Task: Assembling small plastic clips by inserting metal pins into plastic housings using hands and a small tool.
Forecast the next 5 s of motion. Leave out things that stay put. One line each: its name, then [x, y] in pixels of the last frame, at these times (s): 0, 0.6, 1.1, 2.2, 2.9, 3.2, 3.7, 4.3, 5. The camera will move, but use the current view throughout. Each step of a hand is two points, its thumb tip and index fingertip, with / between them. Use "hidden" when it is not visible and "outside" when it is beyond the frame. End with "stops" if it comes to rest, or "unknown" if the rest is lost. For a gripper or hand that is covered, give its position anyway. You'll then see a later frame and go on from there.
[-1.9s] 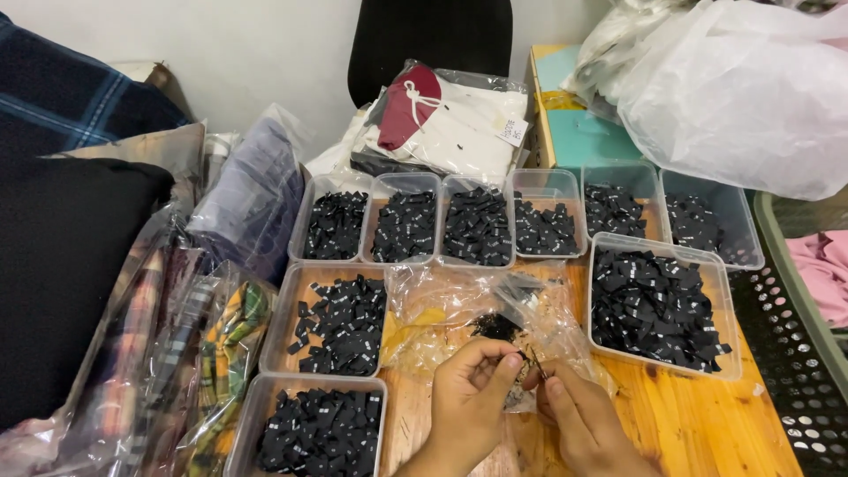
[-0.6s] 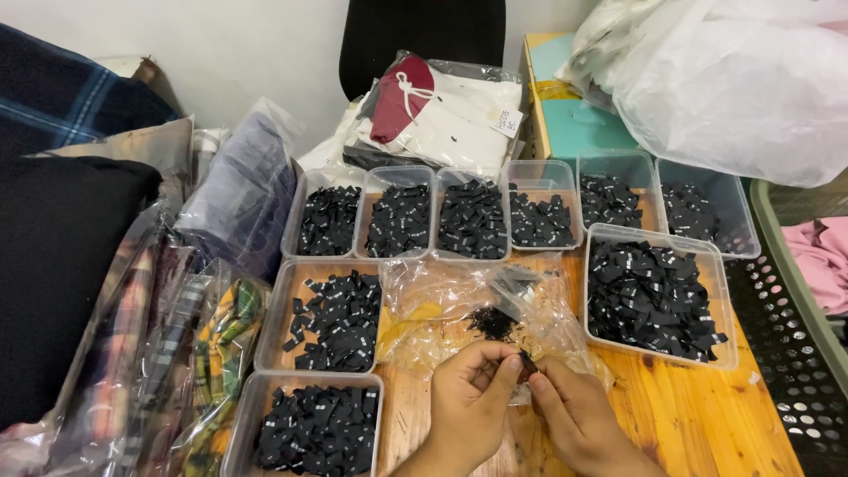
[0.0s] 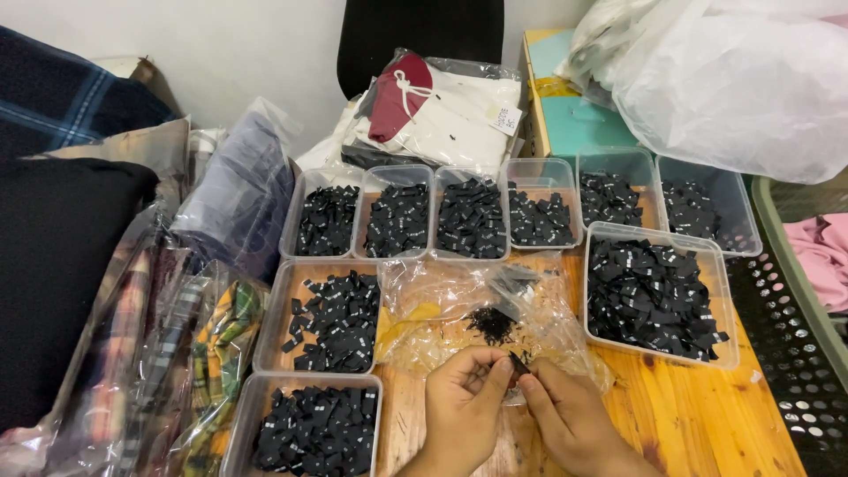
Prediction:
small black thread snips: [521, 367] [521, 363] [565, 371] [564, 367] [565, 374] [538, 369] [523, 367] stops
left hand: [509, 363]/[511, 362] [508, 358]/[512, 358] [521, 369]/[528, 353] [514, 367]/[510, 329] [518, 370]/[522, 362] [509, 365]/[516, 361] stops
right hand: [528, 380]/[535, 402] [528, 373]/[534, 405] [538, 371]/[538, 353] [533, 371]/[530, 367] [533, 375]/[528, 368] [549, 368]/[535, 395] [530, 382]/[532, 402] stops

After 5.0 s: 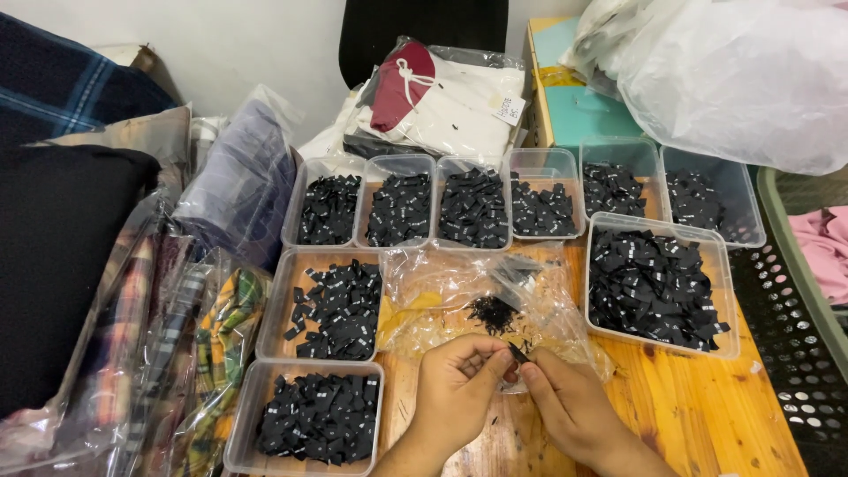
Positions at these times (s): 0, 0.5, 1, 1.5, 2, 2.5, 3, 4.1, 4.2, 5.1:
small black thread snips: [519, 356] [521, 353] [559, 359] [560, 365] [564, 364] [575, 365] [574, 358] [438, 198] [436, 196] [682, 291]
small black tag with white print: [511, 347] [512, 348] [504, 339] [510, 341] [516, 340] [528, 343] [528, 344] hidden hidden hidden
left hand: [508, 354]/[514, 356] [509, 353]/[515, 354] [489, 339]/[507, 328] [498, 344]/[509, 330] [512, 351]/[517, 333] [522, 359]/[527, 341] [524, 362]/[528, 344] [529, 380]/[536, 367] [530, 380]/[539, 367] [535, 368]/[537, 343]
right hand: [529, 368]/[536, 392] [530, 364]/[536, 394] [543, 363]/[533, 362] [530, 366]/[529, 352] [533, 365]/[533, 347] [543, 359]/[544, 347] [542, 357]/[538, 348] [428, 210]/[434, 215] [426, 206]/[427, 200] [663, 304]/[655, 299]

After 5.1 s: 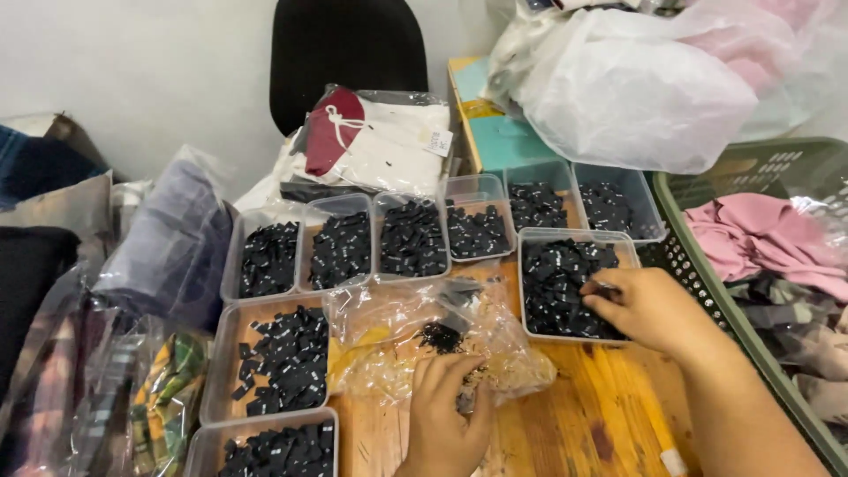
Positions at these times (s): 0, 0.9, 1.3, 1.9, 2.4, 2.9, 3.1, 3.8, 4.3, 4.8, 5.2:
small black thread snips: [604, 288] [594, 271] [583, 281] [538, 328] [519, 356] [512, 358] [513, 358] [481, 364] [480, 371] stops
small black tag with white print: hidden hidden hidden [494, 353] [465, 363] [469, 368] [471, 367] [460, 361] [464, 368] stops
left hand: [485, 381]/[484, 357] [475, 380]/[478, 358] [474, 380]/[480, 361] [486, 388]/[477, 354] [463, 374]/[462, 358] [464, 375]/[473, 366] [466, 375]/[473, 363] [458, 370]/[464, 362] [459, 373]/[465, 370] stops
right hand: [590, 302]/[585, 299] [560, 290]/[564, 296] [569, 289]/[580, 304] [502, 345]/[500, 312] [488, 363]/[482, 350] [485, 371]/[480, 362] [485, 371]/[485, 367] [488, 381]/[490, 400] [489, 383]/[499, 403] stops

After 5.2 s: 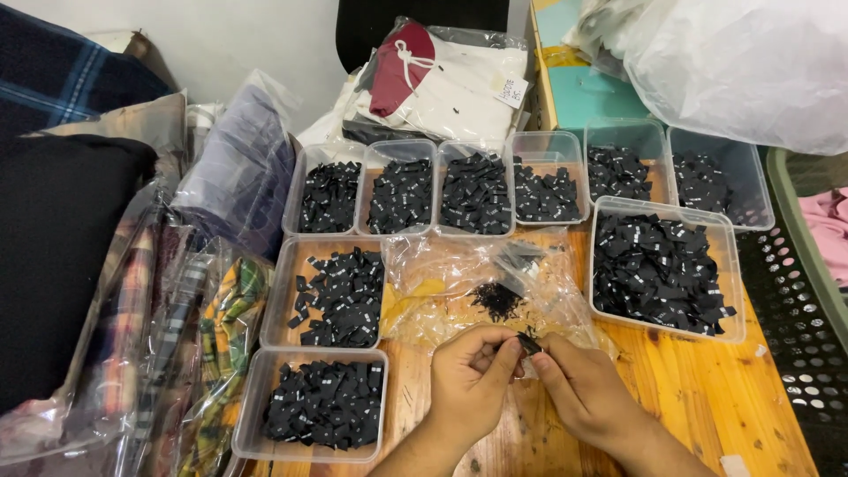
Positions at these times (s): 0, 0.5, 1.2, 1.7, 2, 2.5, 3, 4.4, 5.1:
small black thread snips: [530, 344] [529, 345] [529, 342] [529, 344] [529, 344] [527, 344] [560, 351] [568, 340] [549, 343]
left hand: [515, 343]/[522, 342] [515, 343]/[521, 342] [514, 343]/[522, 343] [517, 345]/[522, 345] [515, 345]/[523, 345] [515, 344]/[520, 347] [514, 339]/[518, 325] stops
right hand: [537, 358]/[545, 376] [535, 359]/[538, 374] [537, 355]/[547, 376] [536, 357]/[539, 374] [535, 356]/[543, 376] [535, 355]/[540, 374] [537, 357]/[537, 354] [538, 343]/[536, 348] [557, 347]/[533, 363]

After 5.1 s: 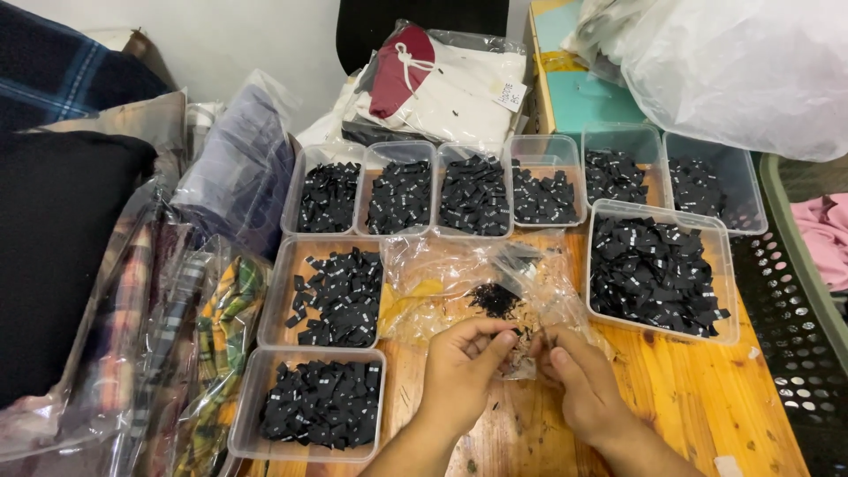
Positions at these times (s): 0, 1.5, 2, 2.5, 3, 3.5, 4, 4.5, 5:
small black thread snips: [547, 344] [520, 339] [525, 334] [521, 338] [521, 338] [527, 334] [522, 338] [524, 338] [567, 342]
right hand: [556, 348]/[532, 364] [527, 353]/[533, 376] [534, 349]/[534, 374] [528, 353]/[534, 375] [528, 352]/[536, 377] [538, 347]/[539, 376] [530, 352]/[539, 377] [534, 349]/[537, 377] [539, 346]/[533, 341]

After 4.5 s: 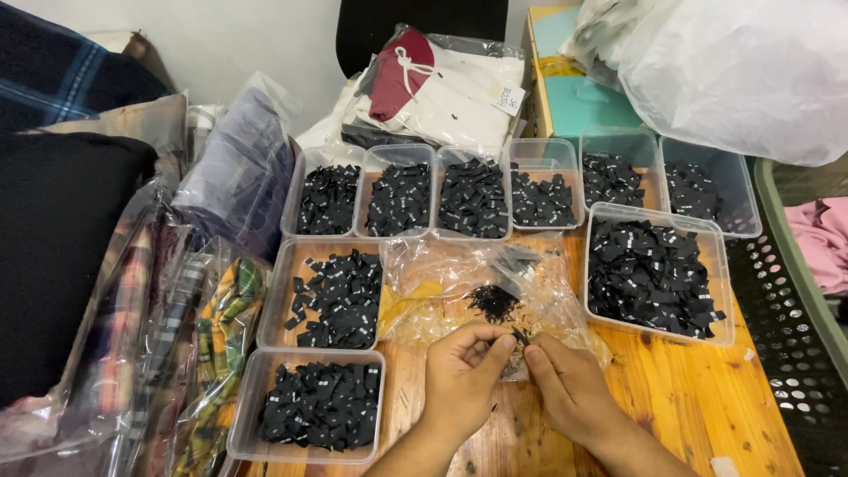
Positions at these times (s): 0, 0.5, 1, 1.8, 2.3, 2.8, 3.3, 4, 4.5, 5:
small black thread snips: [522, 339] [565, 343] [591, 322] [606, 317] [646, 301] [783, 210] [730, 225] [635, 262] [666, 252] [581, 325]
small black tag with white print: [514, 334] [526, 344] [541, 340] [554, 333] [586, 317] hidden hidden hidden hidden hidden
small black tag with white print: hidden hidden hidden hidden hidden hidden hidden hidden [639, 251] [526, 318]
left hand: [511, 339]/[515, 337] [521, 350]/[529, 329] [499, 337]/[506, 338] [497, 337]/[498, 325] [498, 342]/[482, 357] [529, 357]/[528, 347] [520, 350]/[515, 328] [509, 340]/[507, 312] [508, 340]/[508, 314] [520, 349]/[525, 321]
right hand: [532, 350]/[535, 378] [537, 347]/[531, 343] [562, 335]/[562, 345] [575, 327]/[576, 339] [609, 315]/[608, 328] [755, 202]/[747, 215] [700, 223]/[694, 229] [637, 277]/[635, 262] [635, 260]/[636, 267] [541, 326]/[535, 317]

